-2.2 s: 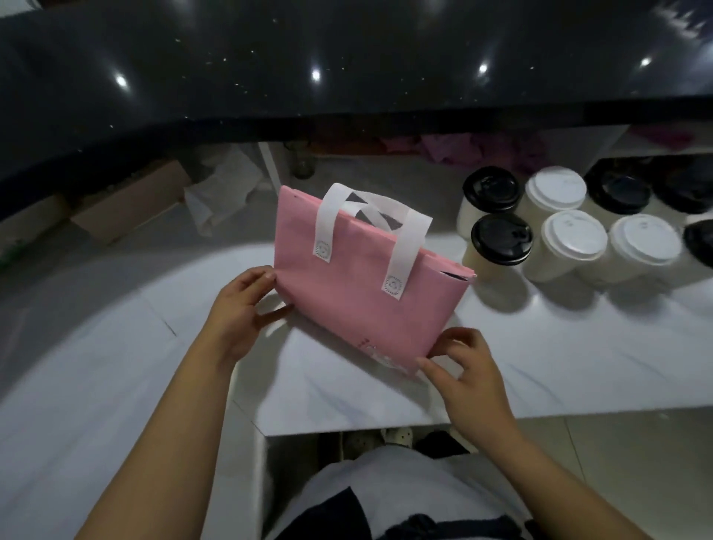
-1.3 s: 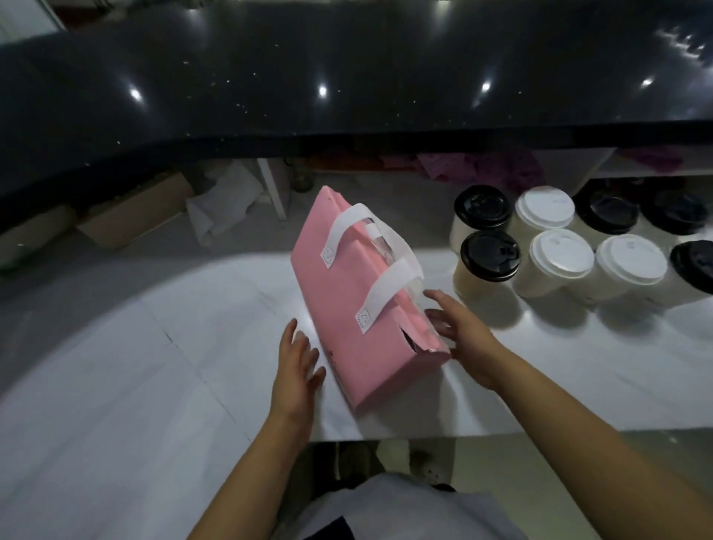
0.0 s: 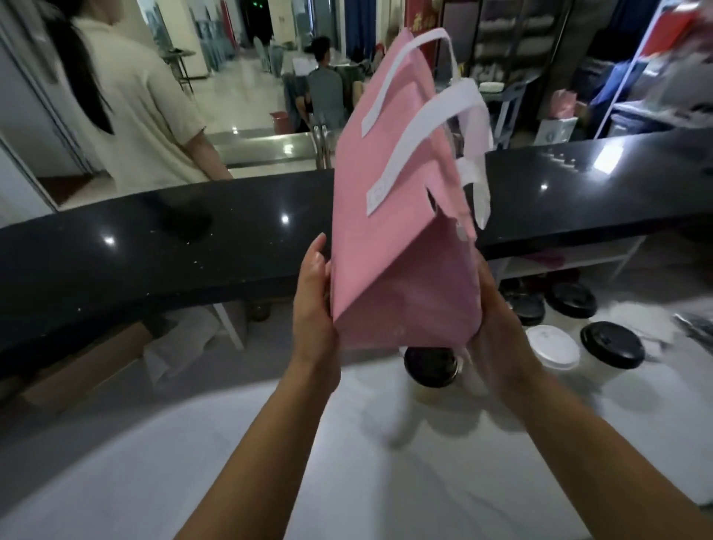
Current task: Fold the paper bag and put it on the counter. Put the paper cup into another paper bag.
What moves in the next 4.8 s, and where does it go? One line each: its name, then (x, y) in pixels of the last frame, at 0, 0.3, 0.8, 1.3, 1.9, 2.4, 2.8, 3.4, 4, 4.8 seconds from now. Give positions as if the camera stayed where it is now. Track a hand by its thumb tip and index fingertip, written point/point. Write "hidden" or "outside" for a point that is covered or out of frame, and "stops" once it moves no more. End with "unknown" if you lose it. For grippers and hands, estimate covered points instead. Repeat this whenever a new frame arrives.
pink paper bag with white handles: (403, 223) (476, 182) (484, 189) (464, 168) (464, 163) stops
left hand: (320, 255)/(329, 237) (413, 195)/(423, 198) (490, 218)/(459, 188) (475, 197)/(445, 173) (464, 298)/(402, 260) unknown
right hand: (464, 261)/(441, 240) (548, 216)/(528, 186) (543, 195)/(541, 171) (519, 180)/(515, 155) (545, 279)/(503, 231) unknown

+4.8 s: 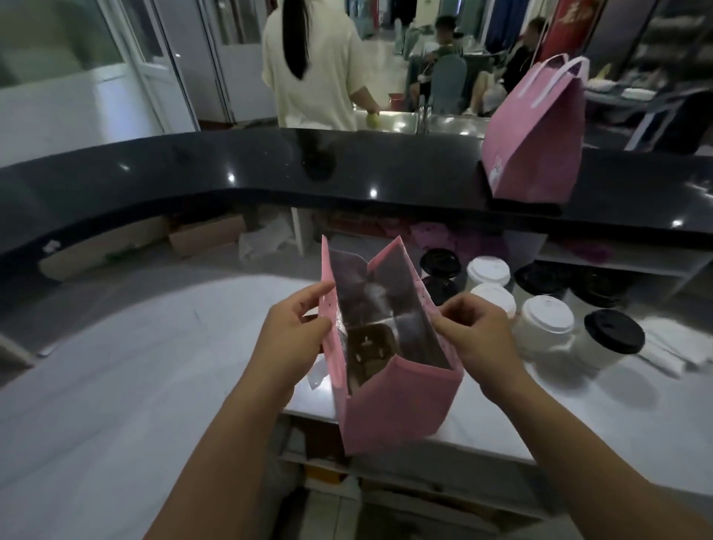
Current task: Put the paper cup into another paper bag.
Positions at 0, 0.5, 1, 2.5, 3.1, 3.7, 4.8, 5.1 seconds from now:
pink paper bag with white handles: (387, 351) (392, 304) (387, 285) (369, 279) (367, 279) (372, 281) (378, 281) (384, 276)
paper cup with black lid: (440, 265) (440, 265) (441, 262) (363, 282) (363, 297) (363, 297) (372, 287) (372, 287)
paper cup with black lid: (439, 291) (439, 291) (439, 291) hidden hidden hidden (432, 291) (440, 246)
left hand: (322, 316)/(333, 277) (338, 266)/(347, 239) (350, 252)/(360, 231) (323, 253)/(320, 220) (320, 258)/(319, 221) (323, 256)/(317, 224) (365, 304)/(340, 263) (393, 302)/(347, 262)
right hand: (428, 311)/(435, 321) (423, 269)/(430, 276) (439, 256)/(427, 240) (356, 280)/(332, 256) (364, 285)/(345, 277) (363, 295)/(338, 277) (438, 307)/(413, 277) (441, 259)/(428, 220)

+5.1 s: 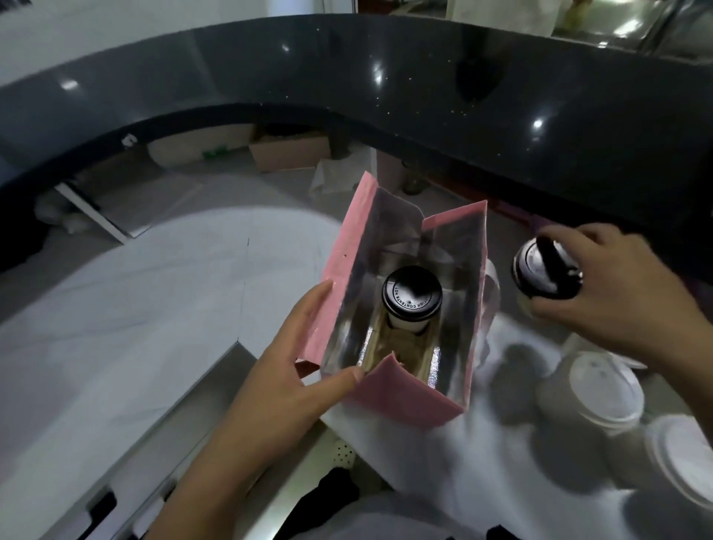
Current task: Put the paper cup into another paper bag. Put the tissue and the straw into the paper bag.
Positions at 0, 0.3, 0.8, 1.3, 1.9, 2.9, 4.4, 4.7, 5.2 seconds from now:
pink paper bag with white handles: (401, 312) (402, 318) (410, 319) (421, 317) (416, 320) (404, 312) stops
paper cup with black lid: (545, 274) (513, 196) (380, 340) (384, 364) (385, 349) hidden hidden hidden hidden
left hand: (376, 376)/(340, 280) (375, 391)/(338, 277) (351, 398)/(335, 281) (349, 397)/(332, 282) (360, 380)/(328, 273) outside outside outside outside
right hand: (527, 304)/(539, 230) (487, 251)/(502, 137) (389, 369)/(352, 313) (401, 371)/(362, 347) (384, 364)/(362, 361) outside outside outside outside

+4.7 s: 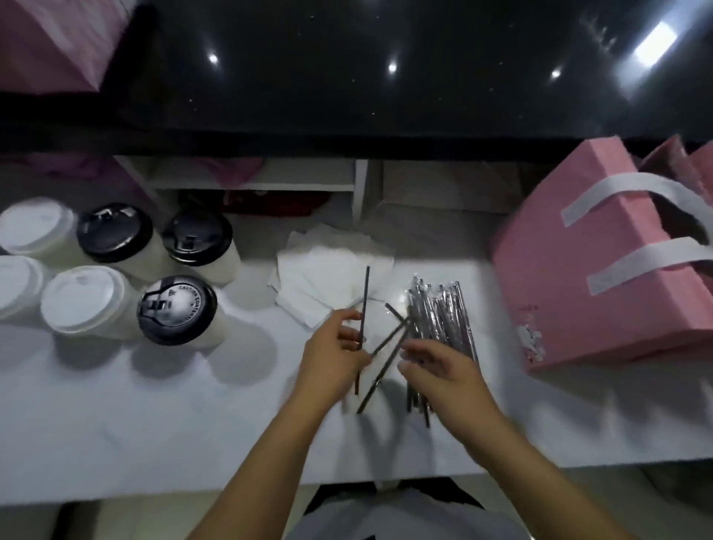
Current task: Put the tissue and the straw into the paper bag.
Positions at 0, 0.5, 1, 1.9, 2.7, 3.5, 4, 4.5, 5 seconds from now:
wrapped black straws: (368, 345) (374, 360) (405, 357) (441, 314) (445, 312) (451, 315) (400, 357) (311, 493) outside
white tissue: hidden hidden hidden (320, 293) (401, 328) (412, 334) (384, 383) (308, 531) outside
left hand: (361, 356)/(364, 319) (377, 385)/(375, 366) (363, 406)/(365, 410) (338, 274)/(315, 279) (392, 323)/(386, 313) (402, 333)/(405, 325) (380, 365)/(380, 348) (319, 527)/(293, 495) outside
right hand: (399, 362)/(398, 346) (364, 355)/(363, 355) (403, 353)/(404, 353) (438, 322)/(433, 326) (442, 324)/(436, 322) (450, 330)/(438, 326) (406, 379)/(394, 370) (311, 501)/(300, 491) outside

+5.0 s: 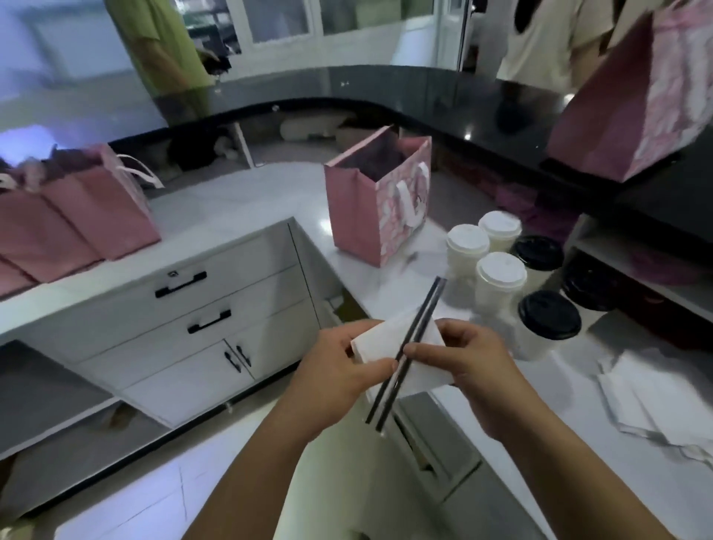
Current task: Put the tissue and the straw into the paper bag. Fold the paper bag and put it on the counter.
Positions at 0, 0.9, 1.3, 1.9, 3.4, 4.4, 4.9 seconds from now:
pink paper bag with white handles: (381, 195) (381, 195) (381, 195) (376, 202) (377, 217) (368, 203) (365, 207)
wrapped black straws: (405, 354) (310, 151) (361, 73) (352, 117) hidden hidden hidden
white tissue: (401, 354) (319, 161) (353, 101) (360, 121) hidden hidden hidden
left hand: (400, 362)/(410, 337) (317, 174)/(316, 154) (341, 120)/(341, 103) (348, 147)/(365, 124) (319, 127)/(326, 120) (322, 168)/(330, 155) (324, 152)/(333, 151)
right hand: (405, 349)/(404, 337) (314, 130)/(311, 147) (353, 101)/(352, 97) (367, 122)/(358, 118) (426, 138)/(411, 166) (388, 171)/(395, 162) (389, 162)/(387, 159)

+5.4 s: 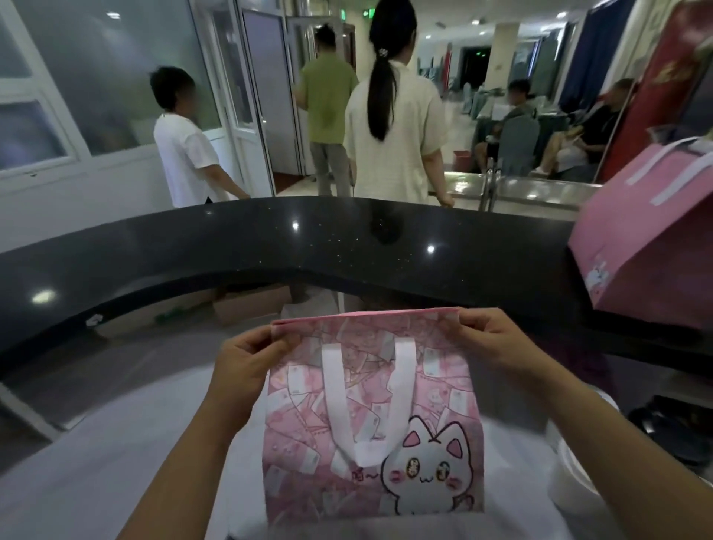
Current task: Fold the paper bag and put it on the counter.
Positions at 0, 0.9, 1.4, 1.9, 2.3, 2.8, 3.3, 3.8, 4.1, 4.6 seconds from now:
pink paper bag with white handles: (373, 418) (402, 406) (401, 415) (392, 417) (386, 432) (387, 435) (383, 430) (385, 427) (383, 426) (399, 431)
left hand: (293, 337)/(300, 329) (310, 312)/(322, 304) (310, 319)/(321, 322) (314, 359)/(328, 324) (323, 383)/(335, 371) (351, 382)/(355, 378) (351, 379)/(355, 379) (314, 373)/(320, 372) (313, 374)/(320, 370) (328, 411)/(332, 403)
right hand: (440, 321)/(421, 323) (472, 297)/(455, 287) (491, 332)/(469, 326) (472, 361)/(450, 319) (456, 392)/(436, 378) (393, 380)/(394, 380) (405, 384)/(407, 380) (453, 388)/(447, 385) (458, 386)/(447, 384) (460, 359)/(448, 351)

